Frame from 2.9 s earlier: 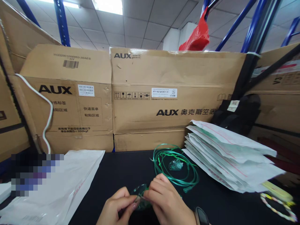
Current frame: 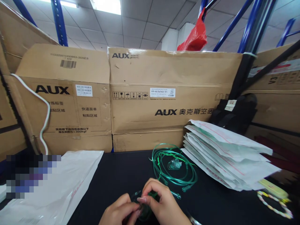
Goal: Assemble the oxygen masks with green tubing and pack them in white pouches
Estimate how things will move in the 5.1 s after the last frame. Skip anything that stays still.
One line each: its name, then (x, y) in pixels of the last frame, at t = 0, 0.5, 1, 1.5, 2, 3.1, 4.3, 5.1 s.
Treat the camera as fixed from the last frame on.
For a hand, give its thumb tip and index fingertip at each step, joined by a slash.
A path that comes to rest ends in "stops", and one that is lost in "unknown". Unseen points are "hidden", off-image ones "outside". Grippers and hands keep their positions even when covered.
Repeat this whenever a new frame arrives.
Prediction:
clear oxygen mask with green elastic strap: (142, 206) (144, 209) (145, 209) (138, 183) (129, 206) (119, 184) (132, 190) (134, 194)
right hand: (139, 197)/(144, 200) (142, 194)/(146, 200) (144, 183)/(145, 185) (139, 211)/(132, 182) (141, 202)/(137, 194) (172, 153)/(168, 149) (159, 167)/(157, 160) (155, 164)/(153, 170)

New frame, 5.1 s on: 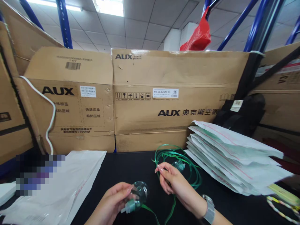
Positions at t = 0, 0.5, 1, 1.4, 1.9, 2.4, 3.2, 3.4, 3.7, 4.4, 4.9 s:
clear oxygen mask with green elastic strap: (137, 196) (136, 213) (136, 217) (137, 219) (137, 220) (138, 220) (138, 223) (138, 223) (140, 221) (143, 219) (140, 224)
left hand: (133, 186)/(134, 189) (139, 189)/(131, 204) (140, 194)/(130, 208) (142, 196)/(132, 210) (143, 197)/(133, 212) (142, 196)/(133, 210) (142, 197)/(133, 213) (142, 198)/(132, 215) (142, 199)/(133, 214) (140, 200)/(132, 216) (139, 202)/(131, 219)
right hand: (158, 166)/(156, 171) (148, 204)/(150, 211) (147, 209)/(151, 218) (145, 211)/(150, 222) (146, 213)/(150, 224) (146, 212)/(149, 224) (146, 218)/outside (145, 220)/outside (146, 213)/(144, 217) (137, 217)/(143, 210) (139, 221)/(141, 217)

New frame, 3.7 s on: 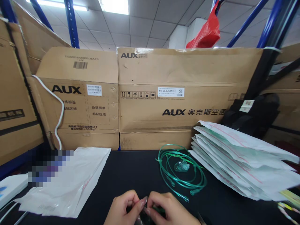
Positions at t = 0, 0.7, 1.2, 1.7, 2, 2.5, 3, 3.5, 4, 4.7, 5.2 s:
clear oxygen mask with green elastic strap: (144, 218) (146, 217) (144, 221) (145, 222) (146, 219) (141, 214) (142, 196) (136, 203) (135, 204) (136, 200) (126, 199)
coiled green oxygen tubing: (180, 172) (180, 172) (180, 172) (180, 172) (180, 172) (180, 172) (180, 172) (179, 170) (179, 156) (181, 143) (146, 172)
left hand: (146, 196)/(137, 210) (144, 197)/(136, 212) (143, 199)/(135, 216) (146, 194)/(138, 211) (148, 193)/(139, 207) (142, 184)/(136, 198) (134, 179)/(137, 180) (134, 178)/(136, 178) (134, 179)/(135, 180) (135, 179)/(136, 174) (124, 175)/(131, 167)
right hand: (150, 211)/(148, 215) (141, 214)/(147, 208) (143, 218)/(145, 214) (143, 214)/(151, 221) (144, 204)/(152, 214) (155, 178)/(161, 189) (162, 168)/(165, 168) (164, 175)/(168, 176) (184, 152)/(182, 151) (202, 151)/(205, 148) (161, 172)/(162, 165)

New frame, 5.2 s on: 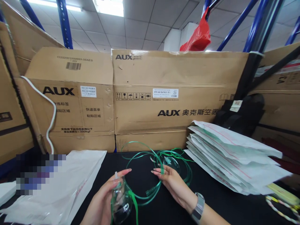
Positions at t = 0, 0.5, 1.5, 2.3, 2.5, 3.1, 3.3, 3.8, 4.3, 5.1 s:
clear oxygen mask with green elastic strap: (121, 201) (122, 200) (125, 203) (128, 205) (129, 207) (131, 209) (132, 211) (133, 210) (122, 200) (130, 208)
left hand: (120, 177)/(126, 169) (122, 172)/(128, 175) (142, 203)/(138, 192) (140, 204)/(143, 201) (141, 207)/(144, 206) (141, 209)/(141, 214) (141, 212)/(141, 216) (143, 214)/(143, 216) (130, 179)/(133, 176) (141, 192)/(141, 188)
right hand: (157, 172)/(158, 165) (153, 202)/(152, 186) (150, 191)/(147, 186) (149, 189)/(152, 192) (148, 191)/(151, 194) (152, 194)/(152, 200) (153, 196)/(153, 202) (151, 193)/(150, 203) (159, 169)/(159, 169) (157, 169)/(151, 166)

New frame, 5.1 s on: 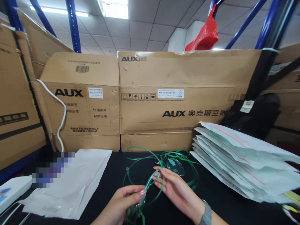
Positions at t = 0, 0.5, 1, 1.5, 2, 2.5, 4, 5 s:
clear oxygen mask with green elastic strap: (135, 207) (135, 211) (140, 208) (143, 211) (150, 192) (151, 193) (151, 195) (150, 196)
coiled green oxygen tubing: (145, 174) (150, 177) (145, 177) (140, 180) (144, 179) stops
left hand: (146, 192)/(147, 188) (143, 190)/(143, 182) (141, 185)/(140, 185) (145, 191)/(135, 194) (145, 196)/(144, 176) (147, 198)/(143, 198) (144, 195)/(139, 199) (144, 196)/(136, 201)
right hand: (162, 171)/(156, 167) (162, 177)/(159, 182) outside/(138, 197) outside/(146, 197) (151, 199)/(153, 186) (151, 206)/(153, 184) (148, 215)/(149, 185) (149, 216)/(148, 185)

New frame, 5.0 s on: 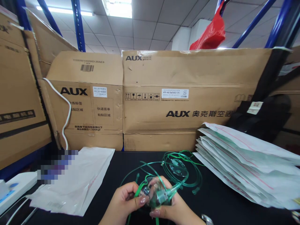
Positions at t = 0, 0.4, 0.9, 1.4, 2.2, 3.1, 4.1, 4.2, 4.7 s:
clear oxygen mask with green elastic strap: (154, 196) (152, 194) (150, 196) (150, 197) (152, 195) (152, 196) (153, 190) (152, 191) (155, 195)
coiled green oxygen tubing: (148, 179) (147, 177) (145, 177) (142, 176) (136, 179) (132, 181) (131, 180) (132, 180) (137, 181)
left hand: (148, 196)/(139, 201) (147, 188)/(140, 199) (145, 187)/(139, 200) (144, 188)/(143, 197) (144, 190)/(145, 202) (147, 192)/(150, 206) (156, 207)/(153, 198) (156, 206)/(153, 198) (151, 200)/(151, 204)
right hand: (153, 217)/(152, 185) (155, 201)/(155, 182) (155, 201)/(151, 184) (155, 197)/(150, 192) (148, 207)/(145, 188) (154, 207)/(146, 193) (155, 195)/(148, 192) (156, 200)/(148, 193) (154, 206)/(151, 194)

